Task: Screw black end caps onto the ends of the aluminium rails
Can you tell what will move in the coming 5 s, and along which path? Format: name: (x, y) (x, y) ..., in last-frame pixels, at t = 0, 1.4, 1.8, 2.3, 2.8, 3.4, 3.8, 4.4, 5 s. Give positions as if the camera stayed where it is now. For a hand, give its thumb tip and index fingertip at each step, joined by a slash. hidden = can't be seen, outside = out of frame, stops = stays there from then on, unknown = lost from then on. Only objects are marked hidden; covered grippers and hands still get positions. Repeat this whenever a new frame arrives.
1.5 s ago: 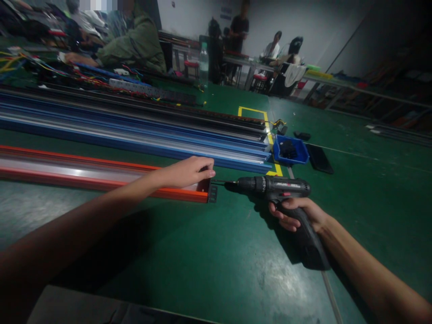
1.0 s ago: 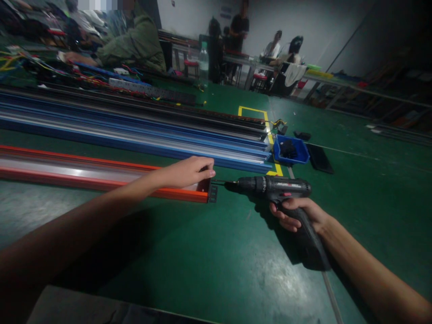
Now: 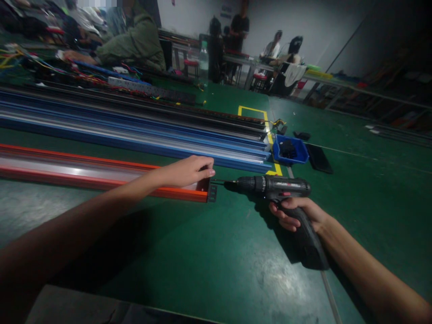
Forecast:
orange aluminium rail: (105, 174) (107, 174) (106, 174) (105, 173) (104, 175) (94, 173) (90, 175) (38, 173) (45, 171)
left hand: (216, 173)/(206, 176) (216, 173)/(206, 176) (216, 173)/(206, 176) (215, 173)/(206, 176) (216, 175)/(213, 174) (204, 203)/(210, 188) (205, 203)/(210, 185) (203, 203)/(210, 178) (203, 204)/(210, 179)
right hand: (283, 206)/(276, 209) (283, 206)/(277, 212) (283, 206)/(273, 211) (283, 206)/(273, 211) (284, 206)/(273, 210) (283, 204)/(273, 209) (287, 200)/(276, 206) (285, 198)/(272, 201) (281, 191)/(272, 201)

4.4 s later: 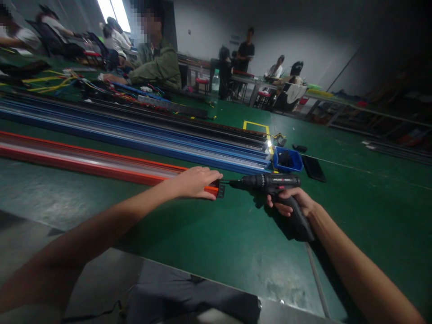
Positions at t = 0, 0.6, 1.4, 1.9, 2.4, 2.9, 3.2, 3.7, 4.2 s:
orange aluminium rail: (109, 166) (114, 165) (126, 165) (127, 166) (131, 167) stops

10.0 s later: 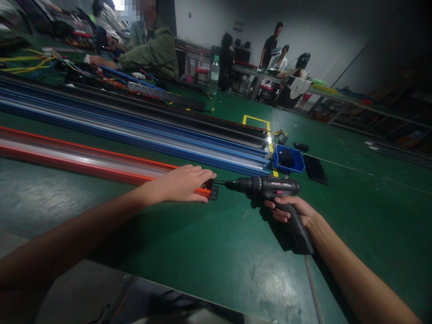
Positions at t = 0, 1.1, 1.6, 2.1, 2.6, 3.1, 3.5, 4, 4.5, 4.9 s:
orange aluminium rail: (108, 164) (108, 164) (111, 165) (110, 164) (108, 164) (109, 165) (110, 164) (106, 164) (88, 162) (96, 161)

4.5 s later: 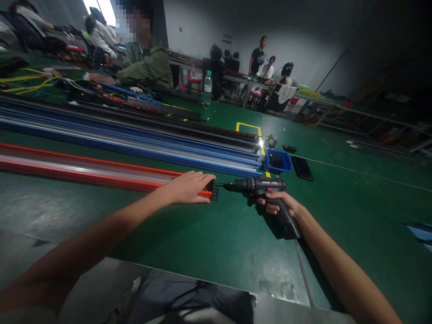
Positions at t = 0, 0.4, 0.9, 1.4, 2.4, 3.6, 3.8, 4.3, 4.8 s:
black cordless drill: (267, 193) (270, 193) (271, 193) (328, 216) (332, 233) (293, 223) (298, 222) stops
orange aluminium rail: (107, 174) (114, 172) (109, 169) (78, 169) (86, 171) (112, 175) (113, 175) (125, 174) (118, 176)
left hand: (209, 201)/(213, 179) (209, 200)/(213, 177) (208, 200)/(214, 177) (176, 195)/(181, 171) (180, 195)/(178, 174) (202, 203)/(202, 182) (203, 204)/(204, 183) (198, 205)/(204, 181) (120, 181)/(124, 166)
right hand: (266, 196)/(256, 195) (266, 197)/(259, 196) (268, 197)/(259, 197) (310, 219)/(305, 219) (312, 235)/(303, 226) (302, 232)/(285, 204) (299, 207)/(288, 188) (229, 204)/(234, 185) (228, 205)/(236, 190)

